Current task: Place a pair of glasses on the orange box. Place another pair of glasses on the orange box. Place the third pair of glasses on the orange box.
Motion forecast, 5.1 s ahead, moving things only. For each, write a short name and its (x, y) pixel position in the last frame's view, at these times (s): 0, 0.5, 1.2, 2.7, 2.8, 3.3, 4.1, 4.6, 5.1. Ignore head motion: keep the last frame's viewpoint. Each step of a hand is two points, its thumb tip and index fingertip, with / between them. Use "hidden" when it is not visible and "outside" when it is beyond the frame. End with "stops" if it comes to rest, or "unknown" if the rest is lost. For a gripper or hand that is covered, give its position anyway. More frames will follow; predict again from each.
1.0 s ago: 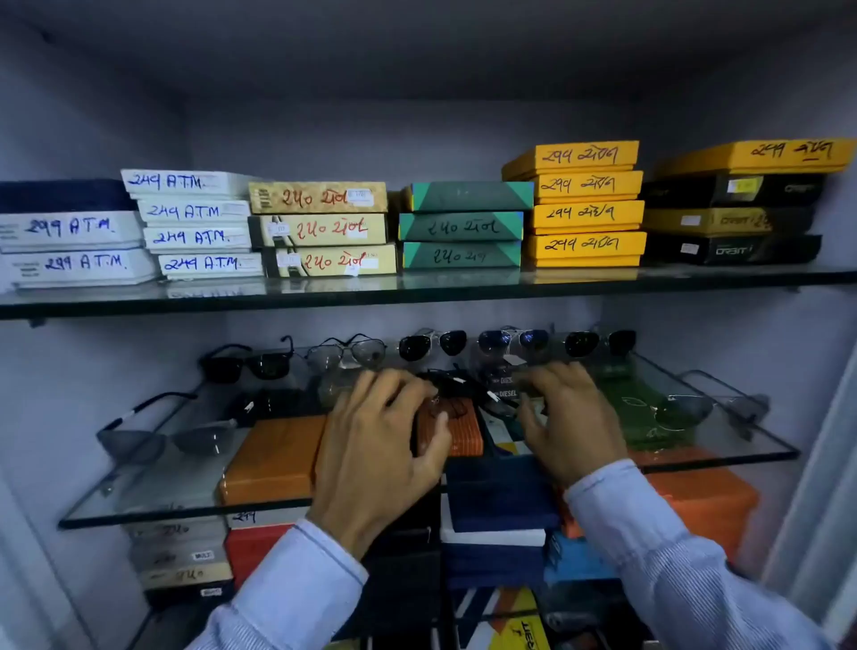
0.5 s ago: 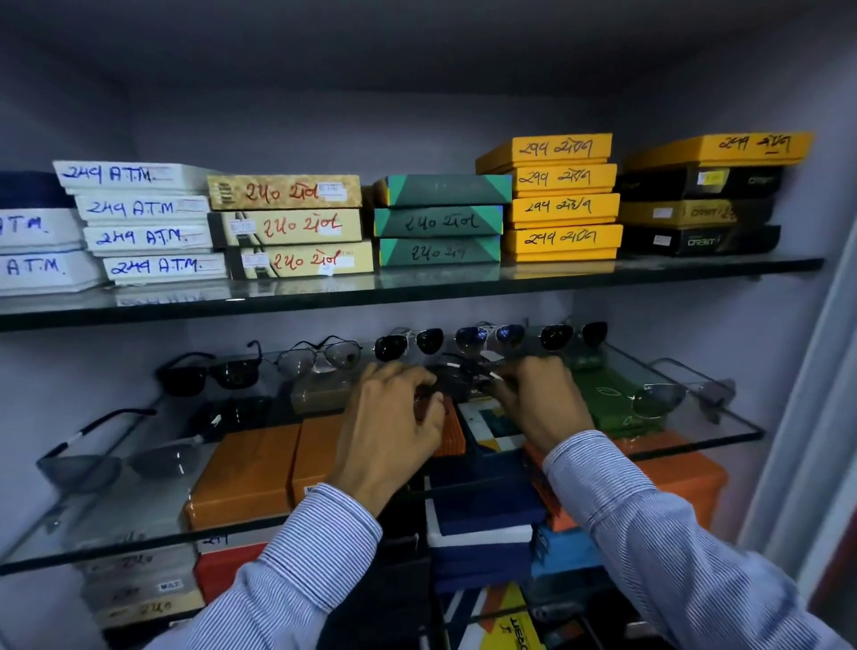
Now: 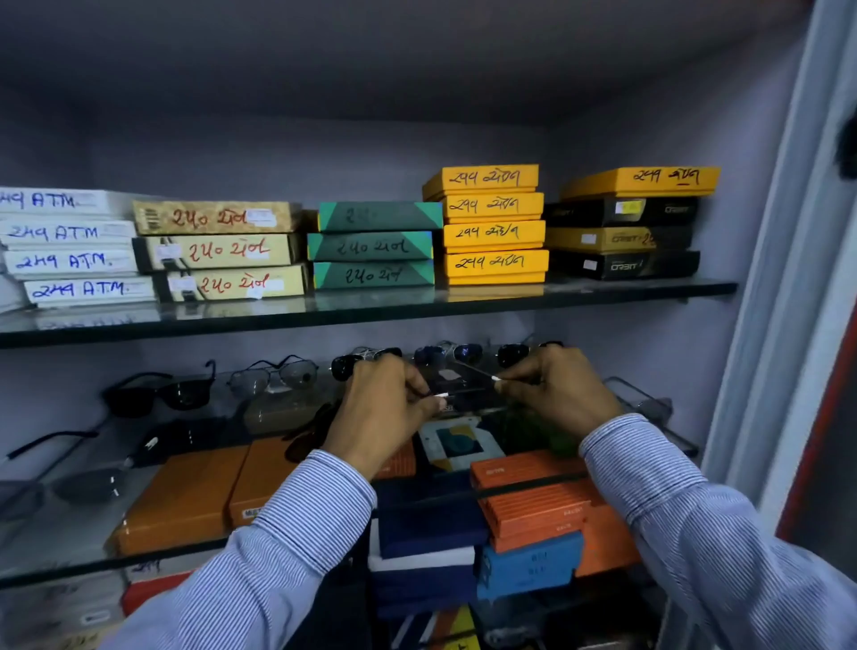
dark sunglasses with gray lenses: (465, 391) (501, 433) (518, 428) stops
thin wire-frame glasses: (372, 422) (372, 422) (372, 422) (350, 399) (347, 399) (382, 457) (377, 451) (387, 440) (374, 443)
left hand: (440, 399)/(427, 391) (444, 408)/(446, 405) (354, 377)/(361, 378) (287, 372)/(316, 383) (303, 378)/(339, 404) (366, 412)/(381, 392) (327, 423)/(329, 415) (342, 430)/(328, 430) (317, 433)/(302, 417)
right hand: (501, 384)/(494, 379) (537, 394)/(545, 390) (484, 382)/(491, 383) (399, 388)/(398, 389) (397, 388)/(394, 389) (392, 407)/(377, 402) (388, 439)/(401, 424) (414, 396)/(409, 387) (431, 400)/(430, 398)

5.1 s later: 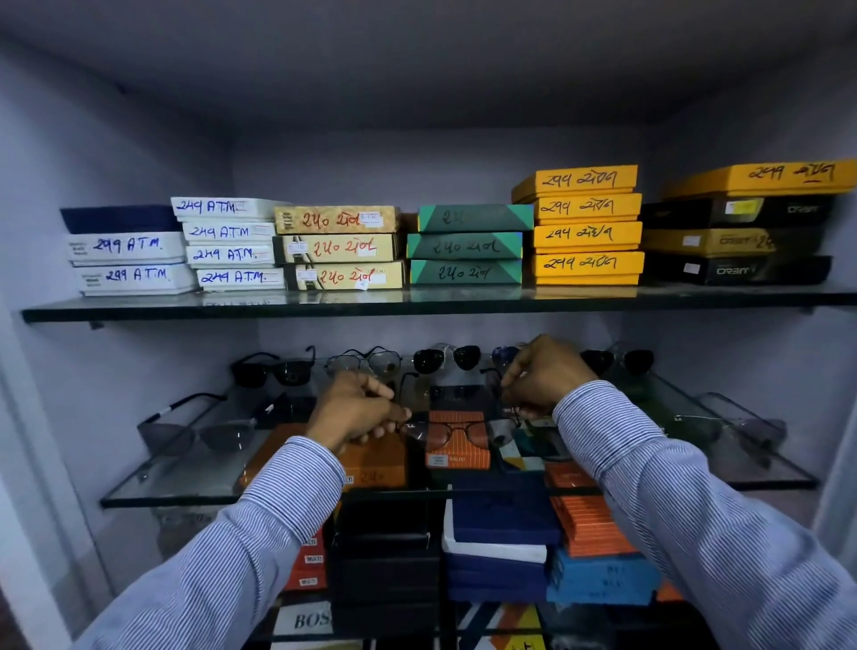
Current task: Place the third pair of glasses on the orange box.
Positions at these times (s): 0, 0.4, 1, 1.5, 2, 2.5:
thin wire-frame glasses: (454, 432) (457, 441) (440, 444) stops
thick-frame brown sunglasses: hidden hidden (375, 395) (375, 395) (336, 398) (339, 424)
left hand: (404, 415)/(391, 400) (406, 421)/(401, 416) (379, 403)/(363, 391) (367, 407)/(363, 391) (311, 405)/(281, 348) (286, 397)/(279, 394)
right hand: (511, 396)/(511, 394) (499, 410)/(508, 391) (419, 377)/(422, 370) (403, 379)/(395, 370) (364, 376)/(359, 367) (382, 387)/(388, 383)

